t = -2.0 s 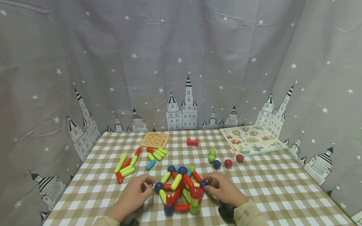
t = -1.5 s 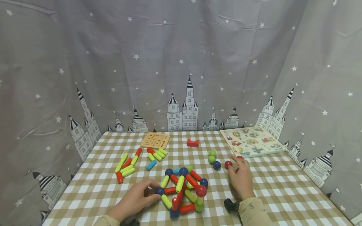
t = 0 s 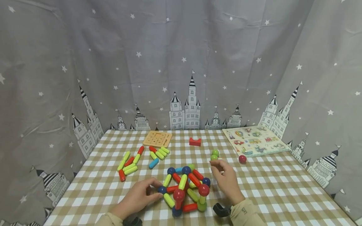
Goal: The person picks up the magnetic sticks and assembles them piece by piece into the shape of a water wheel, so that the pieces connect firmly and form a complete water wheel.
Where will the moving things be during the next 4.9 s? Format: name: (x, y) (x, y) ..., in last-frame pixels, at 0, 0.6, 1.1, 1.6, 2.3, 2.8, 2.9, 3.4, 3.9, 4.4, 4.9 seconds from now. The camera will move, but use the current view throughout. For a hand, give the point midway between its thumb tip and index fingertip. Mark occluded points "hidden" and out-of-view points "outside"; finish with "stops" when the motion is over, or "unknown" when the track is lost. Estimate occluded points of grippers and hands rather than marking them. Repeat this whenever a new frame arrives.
red magnetic ball: (179, 195) (179, 195) (179, 195) (179, 195) (179, 195) (179, 195) (179, 195) (179, 195) (179, 195) (179, 195) (196, 194)
red magnetic stick: (122, 176) (120, 174) (119, 172) (154, 180) (162, 185) (162, 185) (162, 185) (162, 185) (162, 185) (162, 185) (168, 198)
yellow-green magnetic stick: (131, 170) (131, 170) (131, 170) (131, 170) (131, 170) (132, 171) (134, 173) (166, 171) (174, 172) (174, 173) (175, 179)
left hand: (157, 190) (128, 176) (112, 173) (149, 180) (158, 186) (127, 171) (129, 172) (160, 170) (167, 168) (158, 172) (155, 181)
right hand: (201, 166) (196, 177) (195, 177) (195, 177) (195, 177) (195, 177) (195, 177) (195, 177) (195, 176) (200, 195) (199, 187)

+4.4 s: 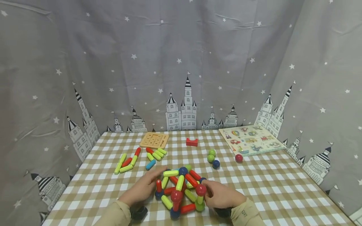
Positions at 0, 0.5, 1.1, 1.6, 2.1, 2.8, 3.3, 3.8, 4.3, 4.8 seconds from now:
red magnetic ball: (176, 196) (193, 194) (205, 182) (205, 182) (205, 182) (205, 182) (205, 182) (205, 182) (206, 170) (205, 168)
red magnetic stick: (158, 186) (166, 199) (183, 205) (183, 205) (183, 205) (183, 205) (183, 205) (183, 205) (197, 202) (201, 201)
yellow-green magnetic stick: (171, 173) (172, 180) (180, 183) (180, 183) (180, 183) (181, 182) (182, 183) (182, 183) (189, 181) (191, 182)
dark blue magnetic ball: (216, 164) (216, 164) (214, 166) (218, 159) (181, 197) (182, 197) (182, 196) (182, 196) (197, 192) (201, 192)
left hand: (155, 173) (152, 182) (159, 193) (160, 193) (160, 193) (170, 185) (161, 179) (157, 175) (157, 183) (148, 174)
right hand: (197, 195) (196, 187) (207, 165) (209, 159) (173, 196) (173, 197) (181, 190) (201, 189) (197, 184) (197, 181)

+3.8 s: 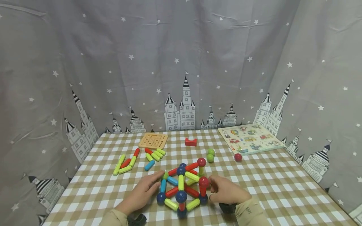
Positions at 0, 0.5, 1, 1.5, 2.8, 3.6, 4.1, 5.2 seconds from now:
red magnetic ball: (204, 182) (205, 170) stops
red magnetic stick: (182, 207) (196, 201) (200, 201) stops
yellow-green magnetic stick: (181, 183) (188, 181) stops
dark blue magnetic ball: (181, 196) (196, 192) (200, 191) stops
light blue magnetic stick: (149, 166) (149, 166) (149, 166) (148, 164) (175, 204) stops
yellow-green magnetic stick: (125, 169) (125, 169) (125, 169) (125, 169) (125, 169) (130, 173) (133, 176) (178, 185)
left hand: (156, 176) (156, 184) (147, 175) (142, 165) (160, 189) (122, 176) (127, 178) (171, 180)
right hand: (201, 189) (196, 184) (196, 181) stops

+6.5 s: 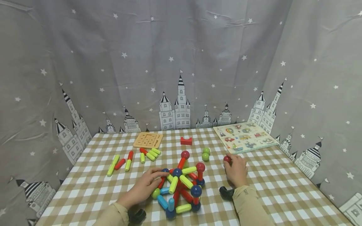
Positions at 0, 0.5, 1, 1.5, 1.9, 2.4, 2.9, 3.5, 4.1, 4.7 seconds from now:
red magnetic ball: (200, 167) (200, 167) (200, 167) (200, 167) (200, 167) (200, 167) (200, 167) (198, 176) (191, 195) (191, 194)
red magnetic stick: (196, 200) (196, 200) (196, 200) (196, 200) (196, 200) (196, 200) (196, 200) (176, 198) (163, 206) (163, 206)
yellow-green magnetic stick: (186, 181) (186, 181) (186, 181) (186, 181) (186, 181) (186, 181) (186, 181) (176, 175) (170, 184) (170, 184)
dark blue magnetic ball: (196, 191) (196, 191) (196, 191) (196, 191) (196, 191) (196, 191) (196, 191) (175, 188) (162, 196) (162, 196)
light blue magnetic stick: (171, 204) (171, 204) (171, 204) (171, 204) (171, 204) (171, 204) (171, 204) (155, 186) (153, 184) (152, 184)
yellow-green magnetic stick: (174, 185) (174, 185) (174, 185) (174, 185) (174, 185) (174, 185) (174, 185) (166, 170) (165, 174) (164, 174)
red magnetic ball: (227, 159) (175, 194) (171, 199) (171, 198) (170, 198) (170, 198) (170, 198) (154, 178) (151, 176) (151, 175)
left hand: (159, 175) (158, 176) (158, 176) (158, 176) (158, 176) (157, 177) (165, 194) (150, 190) (147, 189) unknown
right hand: (218, 155) (168, 193) (162, 202) (165, 197) (201, 175) (195, 184) (195, 184) (197, 173) (195, 185) (192, 178)

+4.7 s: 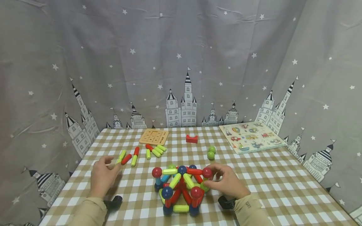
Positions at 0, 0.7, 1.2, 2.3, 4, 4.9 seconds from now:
yellow-green magnetic stick: (118, 165) (118, 166) (123, 169) (159, 184) (161, 181) (161, 181)
yellow-green magnetic stick: (122, 154) (123, 158) (131, 161) (131, 161) (131, 161) (141, 161)
right hand: (197, 176) (199, 170) stops

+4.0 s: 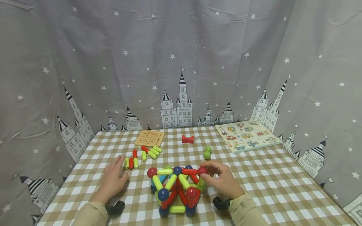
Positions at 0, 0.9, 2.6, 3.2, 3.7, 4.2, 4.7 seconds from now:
yellow-green magnetic stick: (127, 163) (137, 163) (177, 194) stops
red magnetic stick: (131, 163) hidden (132, 161) (129, 166) (141, 156) (171, 174) (178, 182)
left hand: (121, 165) (132, 163) (126, 158) (126, 164) (134, 157) (162, 172) (170, 181)
right hand: (193, 170) (192, 169) (191, 170) (192, 169) (192, 169) (188, 168) (178, 178)

